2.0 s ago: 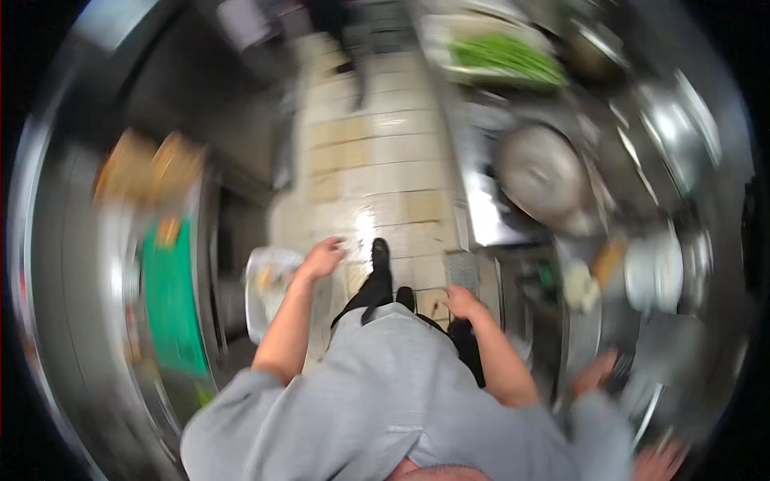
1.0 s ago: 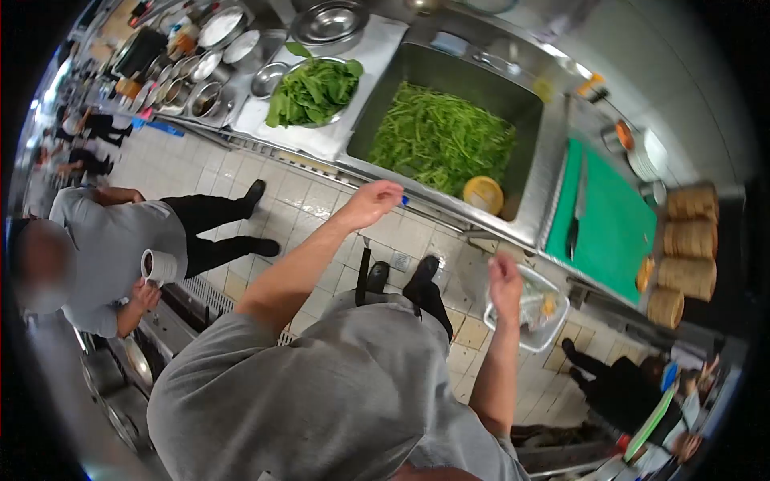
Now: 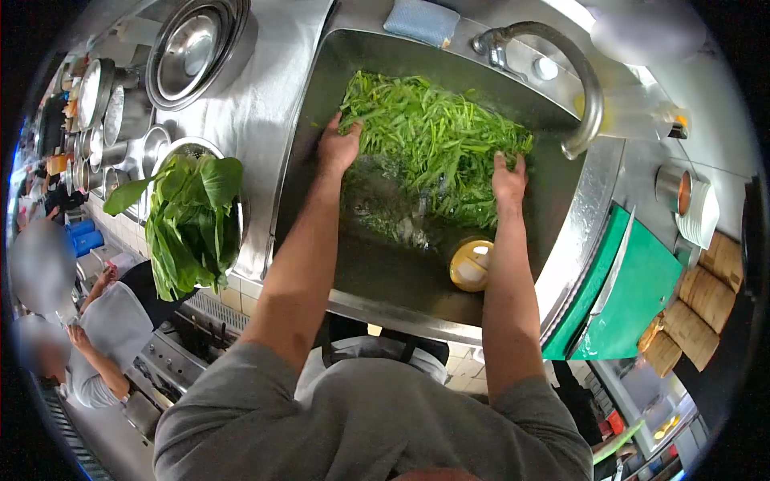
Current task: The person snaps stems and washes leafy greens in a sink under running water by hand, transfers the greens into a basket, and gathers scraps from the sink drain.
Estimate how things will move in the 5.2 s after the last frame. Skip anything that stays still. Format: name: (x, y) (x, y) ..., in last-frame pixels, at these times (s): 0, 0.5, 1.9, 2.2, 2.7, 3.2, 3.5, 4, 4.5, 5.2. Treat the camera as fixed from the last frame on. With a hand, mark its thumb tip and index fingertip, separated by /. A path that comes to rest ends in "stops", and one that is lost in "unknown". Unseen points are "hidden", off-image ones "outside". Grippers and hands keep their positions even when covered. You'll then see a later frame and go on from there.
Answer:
large bunch of green stems: (431, 138) (427, 131) (579, 430) (549, 386) (529, 357) stops
round metal drain cover: hidden hidden hidden hidden hidden hidden hidden hidden (427, 203) (353, 129)
left hand: (365, 119)/(337, 117) (418, 129)/(394, 140) (571, 438)/(570, 426) (555, 381)/(545, 366) (545, 390)/(540, 385) (534, 393)/(552, 381) (366, 206)/(347, 173) (369, 217)/(357, 209) (436, 222)/(431, 216) (351, 143)/(345, 137)
right hand: (492, 147)/(509, 144) (434, 125)/(449, 139) (569, 443)/(572, 431) (556, 394)/(553, 386) (554, 384)/(548, 371) (552, 374)/(561, 370) (488, 322)/(488, 311) (430, 222)/(422, 199) (442, 201)/(436, 192) (473, 274)/(477, 258)

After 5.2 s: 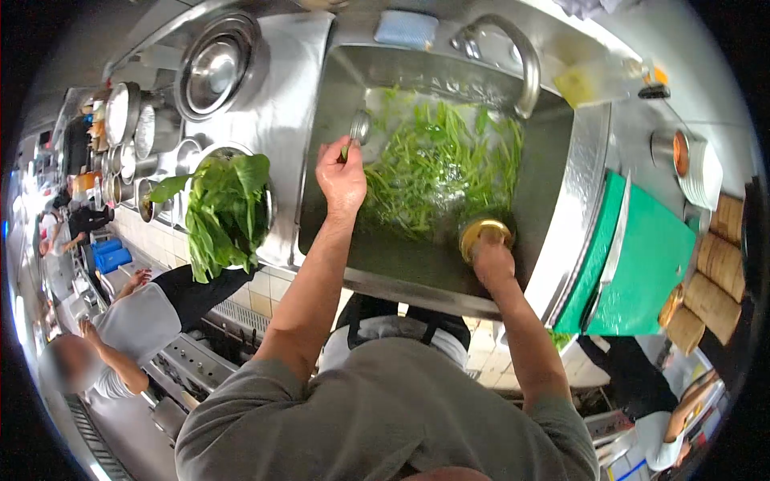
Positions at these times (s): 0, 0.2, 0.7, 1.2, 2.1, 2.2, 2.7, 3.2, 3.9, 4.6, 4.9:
handful of green stems: (439, 166) (439, 166) (442, 156) (427, 184) (410, 209) (408, 197) (534, 279) (543, 336) (552, 335) stops
round metal drain cover: (359, 127) (348, 40) (355, 43) stops
left hand: (357, 138)/(352, 134) (354, 64)/(347, 55) (383, 112)/(361, 92) (427, 144)/(414, 133) (407, 196)/(411, 206) (410, 187)/(414, 193) (541, 320)/(540, 299) (574, 368)/(576, 346) (580, 398)/(582, 386) (378, 192)/(356, 180) (445, 237)/(439, 231)
right hand: (483, 253)/(486, 239) (478, 263)/(478, 255) (506, 125)/(513, 117) (435, 146)/(449, 127) (408, 195)/(406, 200) (412, 191)/(411, 196) (542, 335)/(543, 320) (551, 341)/(555, 338) (575, 347)/(574, 342) (503, 290)/(510, 275) (472, 239)/(466, 230)

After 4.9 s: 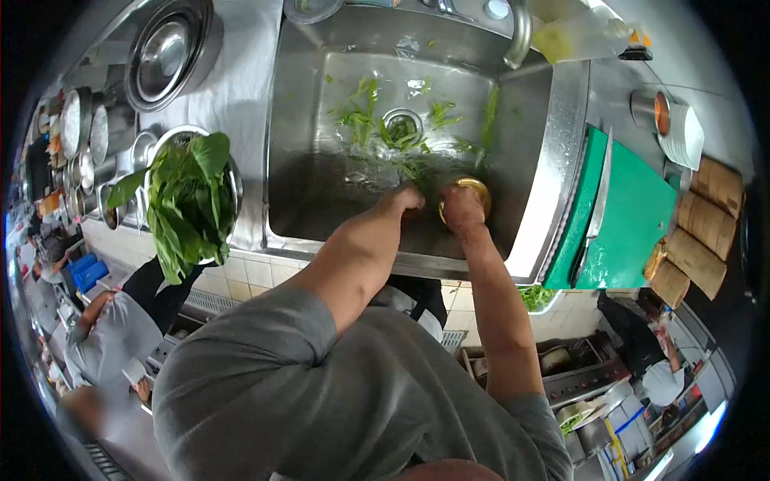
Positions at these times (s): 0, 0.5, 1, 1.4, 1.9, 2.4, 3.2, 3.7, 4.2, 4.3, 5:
small clump of green scraps: (383, 130) (376, 131) (390, 191) (382, 97) (398, 174) (389, 148) (552, 317) hidden hidden hidden hidden
left hand: (421, 199)/(414, 194) (371, 94)/(352, 89) (366, 187)/(359, 178) (373, 106)/(374, 103) (396, 166)/(392, 169) (387, 149)/(404, 153) (572, 358)/(572, 348) (541, 360)/(550, 348) (508, 332)/(521, 317) (428, 285)/(428, 261) (316, 226)/(308, 218)
right hand: (450, 200)/(443, 191) (415, 90)/(429, 84) (393, 137)/(397, 132) (449, 84)/(453, 81) (408, 162)/(412, 160) (384, 157)/(385, 153) (544, 303)/(550, 297) (558, 330)/(551, 322) (543, 295)/(554, 292) (550, 300)/(558, 292) (444, 177)/(449, 179)

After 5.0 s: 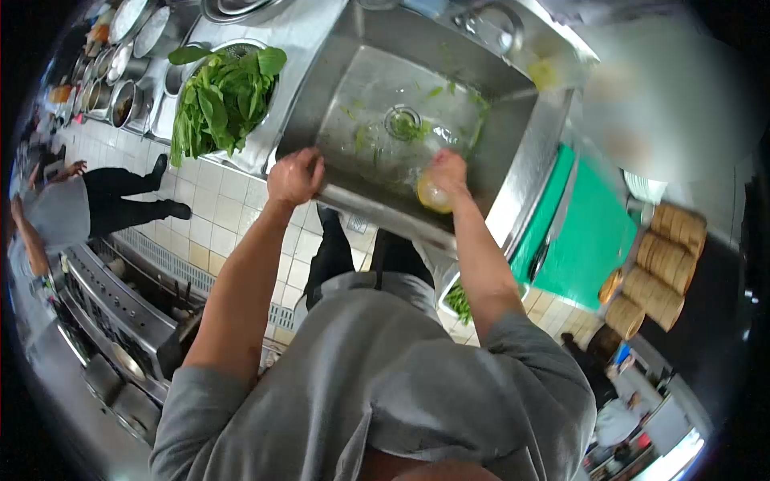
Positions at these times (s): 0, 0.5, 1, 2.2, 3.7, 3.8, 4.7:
left hand: (323, 158)/(316, 151) (317, 156)/(311, 146) (316, 153)/(313, 143) (315, 154)/(312, 149) (235, 287)/(230, 277) (272, 314)/(265, 301) (283, 309)/(283, 308)
right hand: (433, 158)/(437, 162) (376, 108)/(380, 109) (359, 162)/(356, 163) (356, 152)/(358, 152) (520, 304)/(514, 302) (506, 305)/(510, 304) (551, 322)/(560, 310)

